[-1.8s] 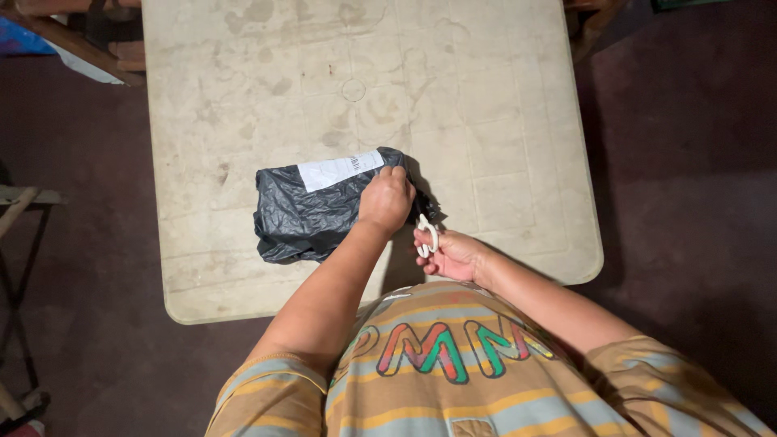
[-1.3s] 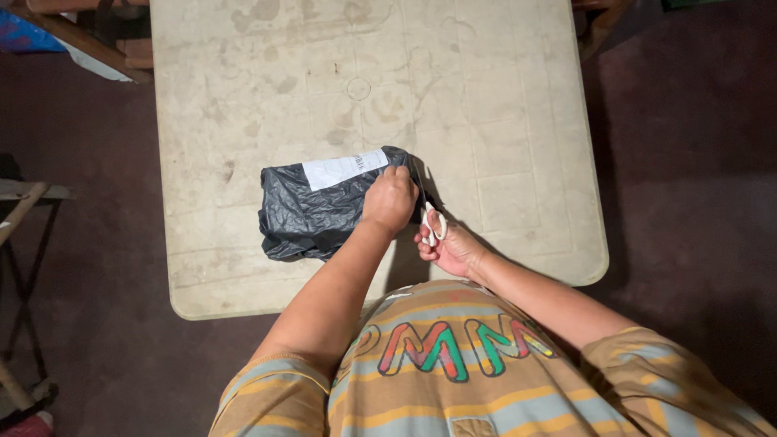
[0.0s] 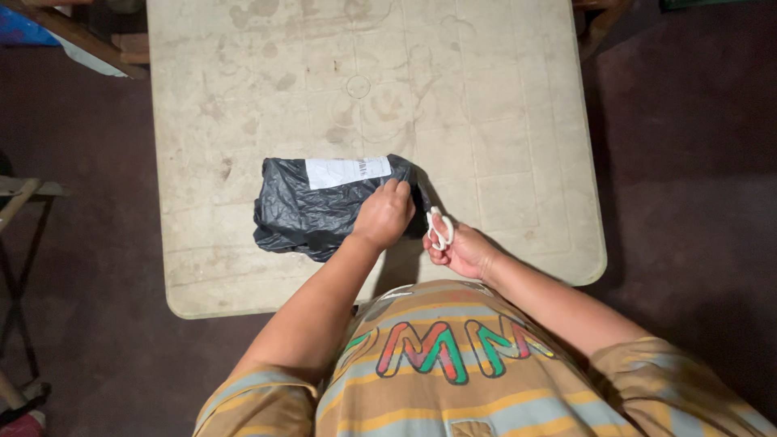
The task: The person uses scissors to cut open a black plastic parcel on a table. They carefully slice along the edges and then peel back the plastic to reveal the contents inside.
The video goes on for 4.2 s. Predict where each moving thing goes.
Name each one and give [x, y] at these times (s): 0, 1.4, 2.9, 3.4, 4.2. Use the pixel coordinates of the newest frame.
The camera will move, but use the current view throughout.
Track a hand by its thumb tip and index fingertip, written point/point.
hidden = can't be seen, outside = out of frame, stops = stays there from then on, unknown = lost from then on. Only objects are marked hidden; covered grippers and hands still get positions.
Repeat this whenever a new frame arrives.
left hand: [410, 202]/[403, 197] [403, 194]/[397, 184] [407, 193]/[401, 183] stops
right hand: [437, 213]/[437, 239] [425, 220]/[426, 241] [432, 218]/[421, 240] [426, 211]/[420, 240] [433, 215]/[431, 249]

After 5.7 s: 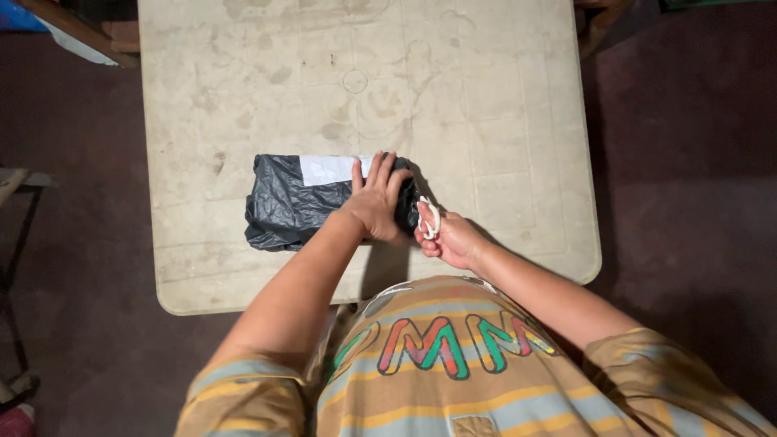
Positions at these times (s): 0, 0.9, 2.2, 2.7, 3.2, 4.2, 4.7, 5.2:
black plastic parcel with white label: [328, 200] [352, 209] [362, 253] [365, 258] [366, 261] [351, 229] [351, 241] [354, 238]
white-handled scissors: [425, 206] [454, 216] [412, 254] [413, 259] [413, 266] [428, 194] [417, 222] [429, 213]
left hand: [400, 244]/[405, 173] [428, 242]/[413, 179] [358, 228]/[338, 223] [356, 228]/[336, 216] [361, 232]/[346, 226] [382, 261]/[312, 203] [402, 284]/[281, 252] [371, 280]/[295, 248]
right hand: [424, 202]/[426, 228] [460, 228]/[454, 248] [417, 272]/[434, 310] [419, 276]/[435, 316] [422, 282]/[433, 324] [435, 209]/[419, 226] [432, 215]/[420, 255] [445, 212]/[424, 248]

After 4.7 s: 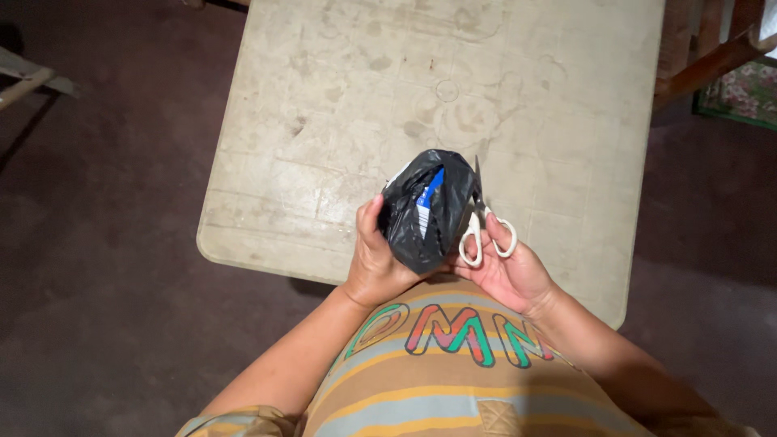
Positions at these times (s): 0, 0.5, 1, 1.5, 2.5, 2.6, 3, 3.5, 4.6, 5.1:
black plastic parcel with white label: [427, 210] [429, 209] [427, 212] [426, 221] [426, 223] [429, 227] [423, 230] [428, 228] [422, 228] [419, 227]
white-handled scissors: [481, 215] [484, 215] [525, 212] [510, 217] [467, 221] [473, 232] [514, 271] [493, 256] [507, 258] [479, 239]
left hand: [448, 266]/[374, 196] [420, 257]/[385, 198] [388, 245]/[382, 171] [386, 232]/[403, 182] [385, 227]/[400, 176] [392, 229]/[401, 184] [386, 249]/[410, 198] [405, 243]/[418, 177] [387, 232]/[410, 193] [397, 235]/[408, 193]
right hand: [494, 213]/[477, 242] [497, 218]/[471, 243] [534, 246]/[517, 257] [549, 234]/[535, 269] [481, 252]/[495, 261] [496, 263]/[500, 268] [560, 311]/[548, 320] [518, 299]/[517, 299] [538, 289]/[540, 300] [500, 256]/[509, 286]

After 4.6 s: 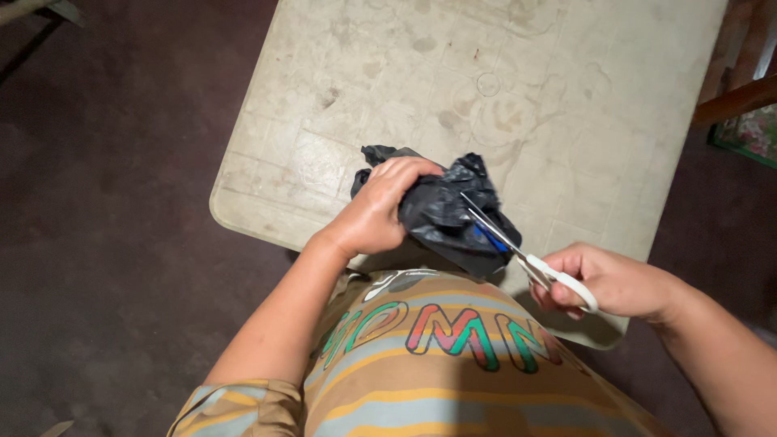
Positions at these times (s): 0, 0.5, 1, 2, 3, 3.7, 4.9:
black plastic parcel with white label: [443, 214] [440, 212] [440, 198] [398, 136] [378, 164] [390, 164] [392, 167]
white-handled scissors: [523, 257] [500, 235] [502, 231] [480, 228] [449, 258] [464, 258] [476, 252]
left hand: [404, 212]/[438, 176] [414, 217]/[436, 176] [405, 202]/[429, 162] [412, 192]/[432, 171] [414, 233]/[415, 221] [410, 216]/[410, 198] [440, 198]/[434, 186]
right hand: [551, 295]/[548, 304] [521, 256]/[521, 286] [515, 258]/[520, 275] [481, 259]/[510, 263] [455, 276]/[475, 258] [467, 284]/[490, 266] [498, 258]/[473, 292]

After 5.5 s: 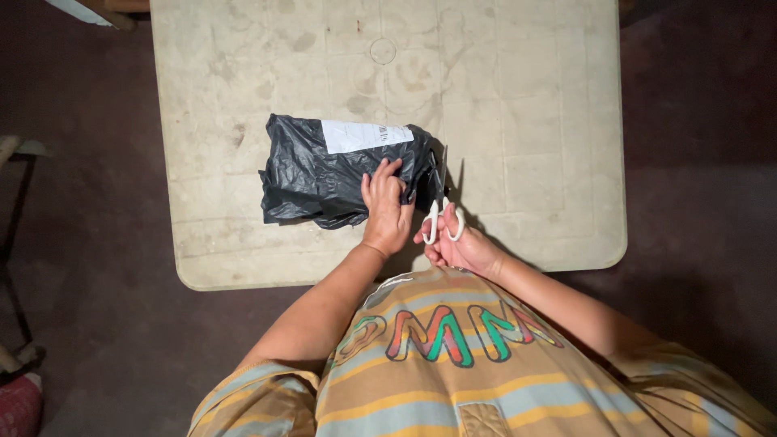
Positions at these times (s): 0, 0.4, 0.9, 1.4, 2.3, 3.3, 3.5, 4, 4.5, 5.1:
white-handled scissors: [442, 204] [439, 194] [444, 195] [450, 190] [450, 212] [431, 199] [428, 201] [425, 201] [426, 197] [430, 182]
left hand: [410, 198]/[404, 187] [410, 198]/[404, 187] [411, 198]/[405, 187] [411, 199]/[406, 187] [408, 154]/[402, 157] [416, 169]/[415, 155] [415, 170]/[413, 141] [416, 170]/[419, 146] [415, 169]/[420, 147] [414, 173]/[420, 153]
right hand: [452, 203]/[426, 232] [446, 189]/[438, 220] [468, 192]/[434, 227] [461, 187]/[447, 216] [463, 219]/[456, 241] [442, 200]/[420, 226] [433, 205]/[417, 228] [416, 217]/[409, 226] [418, 207]/[409, 220] [434, 185]/[424, 208]

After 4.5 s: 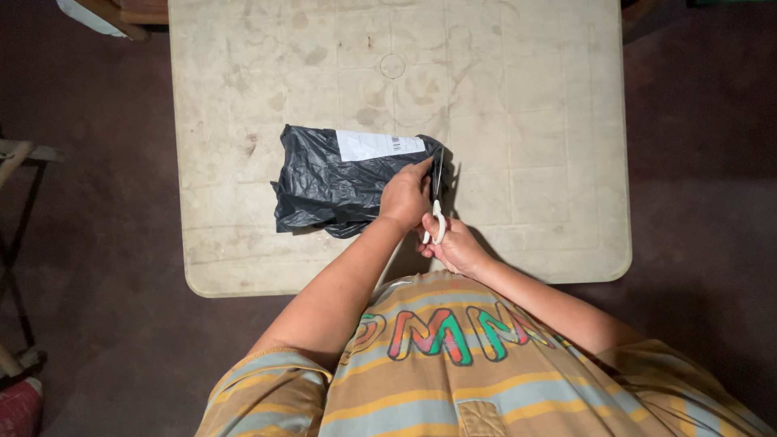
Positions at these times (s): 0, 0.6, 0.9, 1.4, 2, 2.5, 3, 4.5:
white-handled scissors: [437, 206] [441, 192] [441, 191] [441, 189] [443, 187] [442, 187] [463, 166] [441, 186]
right hand: [429, 216]/[420, 229] [445, 195]/[434, 217] [441, 193]/[436, 215] [445, 188]/[437, 211] [446, 186]/[441, 208] [448, 185]/[441, 207] [461, 159]/[455, 189] [442, 188]/[434, 210]

